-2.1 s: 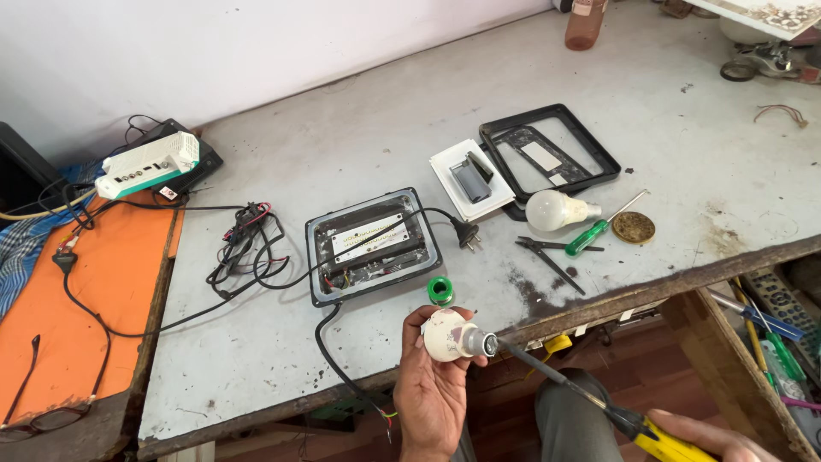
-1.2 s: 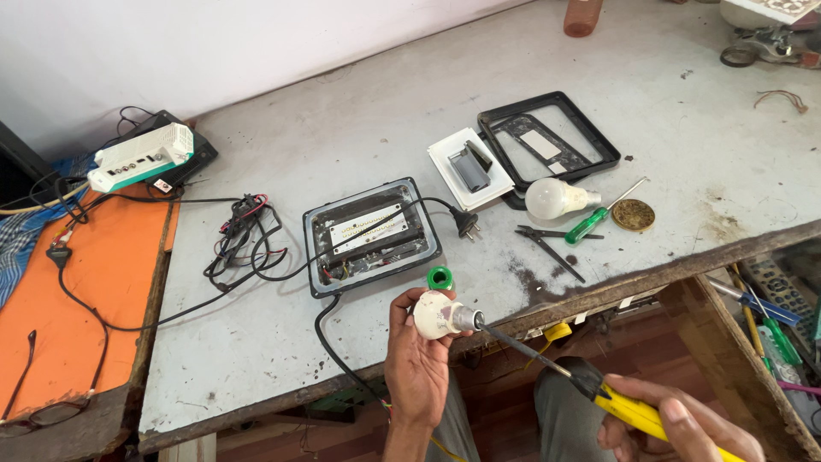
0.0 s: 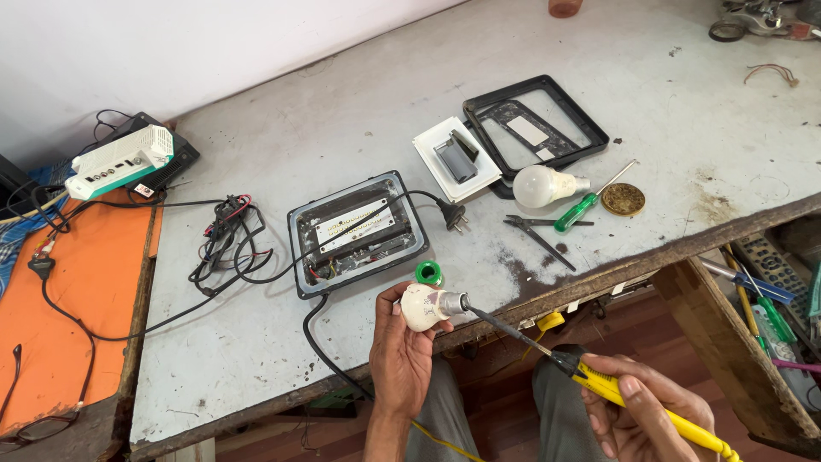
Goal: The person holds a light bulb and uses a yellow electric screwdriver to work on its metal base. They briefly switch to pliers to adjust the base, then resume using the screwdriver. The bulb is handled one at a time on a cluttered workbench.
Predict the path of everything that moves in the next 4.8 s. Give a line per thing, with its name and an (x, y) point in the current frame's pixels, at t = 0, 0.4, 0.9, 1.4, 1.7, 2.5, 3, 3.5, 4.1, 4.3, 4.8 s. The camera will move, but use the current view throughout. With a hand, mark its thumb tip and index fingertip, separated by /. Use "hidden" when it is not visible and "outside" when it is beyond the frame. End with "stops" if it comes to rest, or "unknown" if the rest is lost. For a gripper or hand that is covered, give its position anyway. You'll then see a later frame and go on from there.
right hand: (628, 380)/(597, 362) (622, 386)/(596, 364) (626, 380)/(596, 357) (623, 380)/(593, 360) (618, 388)/(591, 361) (620, 377)/(592, 356) (614, 380)/(591, 358) (611, 381)/(592, 355) (616, 379)/(593, 357) (613, 387)/(593, 358) (619, 381)/(598, 359)

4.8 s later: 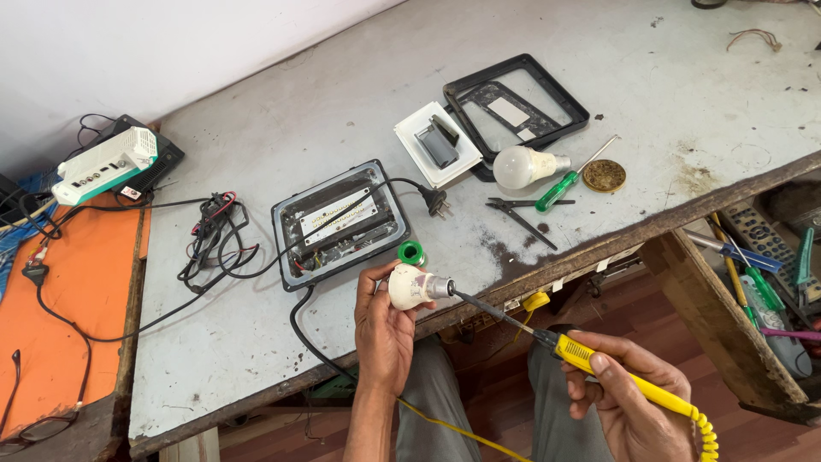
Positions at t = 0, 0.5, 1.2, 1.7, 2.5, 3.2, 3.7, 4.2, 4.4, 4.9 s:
white LED bulb body with metal base: (416, 287) (414, 286) (412, 285) (413, 281) (411, 263) (407, 262) stops
yellow soldering iron: (576, 354) (568, 360) (565, 360) (565, 353) (551, 343) (551, 336) (548, 338) (548, 338) (545, 341) (541, 344)
left hand: (383, 283)/(397, 267) (385, 285)/(395, 264) (384, 286)/(393, 263) (386, 285)/(393, 260) (384, 263)/(391, 244) stops
right hand: (601, 358)/(581, 337) (589, 367)/(571, 343) (583, 363)/(567, 340) (583, 356)/(566, 333) (556, 347)/(550, 322) (559, 340)/(548, 320) (558, 343)/(547, 322) (553, 342)/(545, 323) (551, 343)/(543, 324) (545, 349)/(539, 328)

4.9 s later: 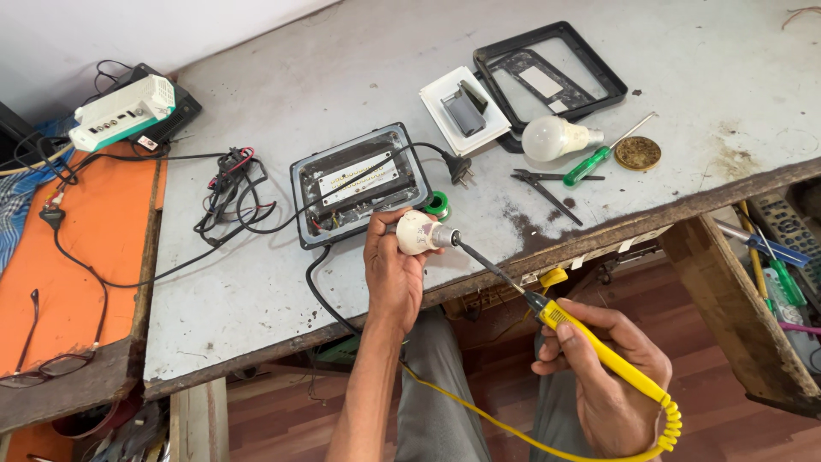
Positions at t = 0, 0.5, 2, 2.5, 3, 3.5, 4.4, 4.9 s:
right hand: (567, 327)/(561, 306) (573, 324)/(563, 305) (568, 322)/(560, 300) (569, 320)/(561, 300) (569, 317)/(561, 297) (572, 313)/(562, 296) stops

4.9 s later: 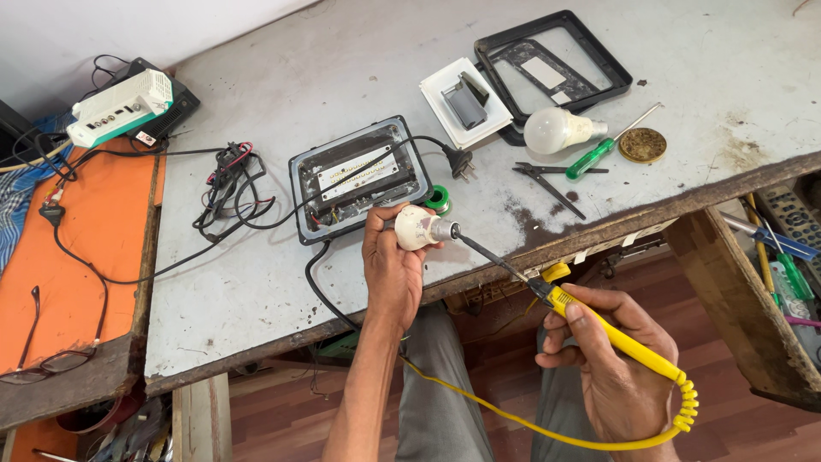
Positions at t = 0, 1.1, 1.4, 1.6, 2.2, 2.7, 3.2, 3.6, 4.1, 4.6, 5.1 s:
yellow soldering iron: (568, 307) (569, 307) (569, 306) (569, 311) (568, 313) (565, 314) (568, 310) (566, 319) (564, 321) (556, 328) (555, 329)
left hand: (398, 231)/(405, 209) (396, 228)/(405, 210) (397, 228)/(406, 209) (397, 229)/(405, 207) (399, 232)/(405, 207) (397, 230)/(403, 206) (398, 228)/(403, 206) (397, 228)/(404, 206) (398, 226)/(405, 207) (386, 211)/(415, 205) (385, 211)/(416, 210)
right hand: (578, 308)/(566, 291) (584, 304)/(567, 291) (583, 306)/(567, 291) (580, 311)/(566, 293) (581, 314)/(568, 297) (574, 316)/(566, 296) (579, 312)/(569, 293) (580, 320)/(568, 301) (578, 321)/(566, 302) (569, 328)/(557, 309) (568, 330)/(556, 310)

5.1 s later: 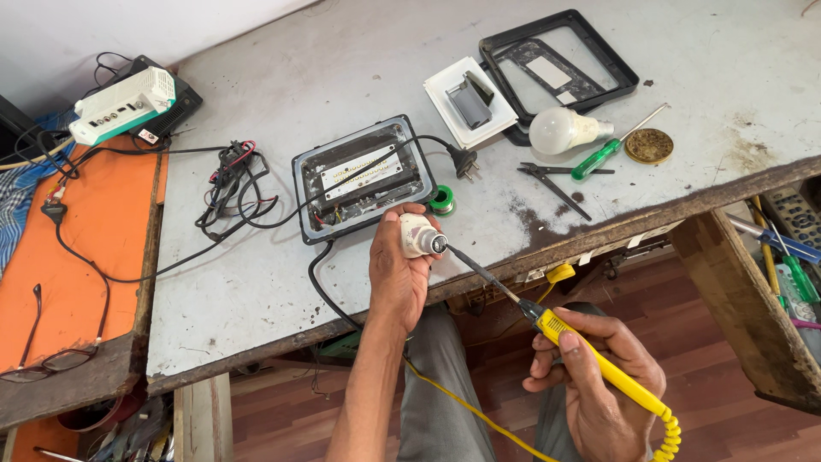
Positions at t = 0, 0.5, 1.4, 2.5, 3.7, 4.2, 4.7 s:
white LED bulb body with metal base: (419, 236) (420, 236) (422, 237) (421, 237) (173, 394) (249, 419) (346, 374)
yellow soldering iron: (559, 334) (555, 334) (555, 336) (557, 336) (304, 424) (251, 434) (196, 444)
left hand: (388, 213)/(419, 212) (388, 211)/(419, 214) (390, 212)/(421, 214) (388, 213)/(419, 213) (101, 397)/(148, 365) (188, 415)/(227, 388) (306, 354)/(338, 345)
right hand: (572, 334)/(560, 315) (566, 336)/(555, 318) (563, 334)/(555, 317) (576, 335)/(566, 317) (331, 403)/(336, 388) (292, 416)/(285, 398) (535, 217)/(540, 207)

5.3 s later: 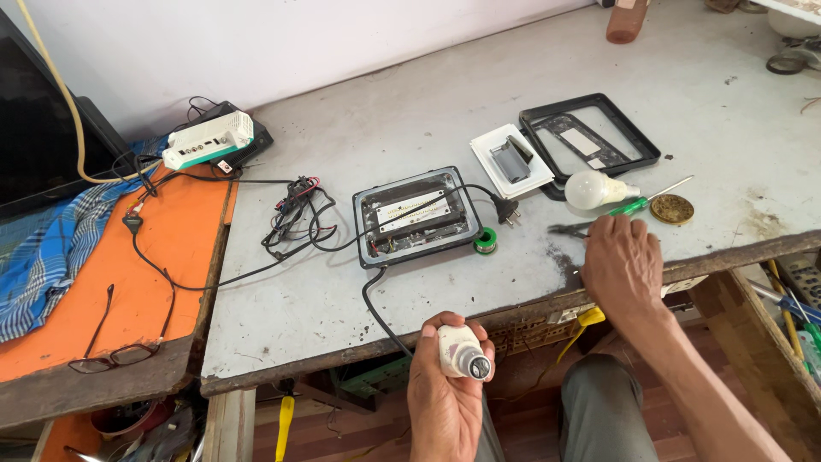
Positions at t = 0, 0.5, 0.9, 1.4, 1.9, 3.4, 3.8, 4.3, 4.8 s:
white LED bulb body with metal base: (463, 354) (464, 341) (465, 340) (480, 345) (479, 347) (471, 340) (469, 338) stops
black cutting pliers: (572, 231) (568, 260) (506, 358) (519, 351) (529, 376) (525, 368) (520, 362) (516, 359) (515, 356)
right hand: (594, 245)/(604, 236) (606, 274)/(599, 275) (517, 362)/(516, 343) (529, 391)/(528, 356) (549, 396)/(540, 363) (529, 381)/(536, 351) (526, 376)/(536, 353) stops

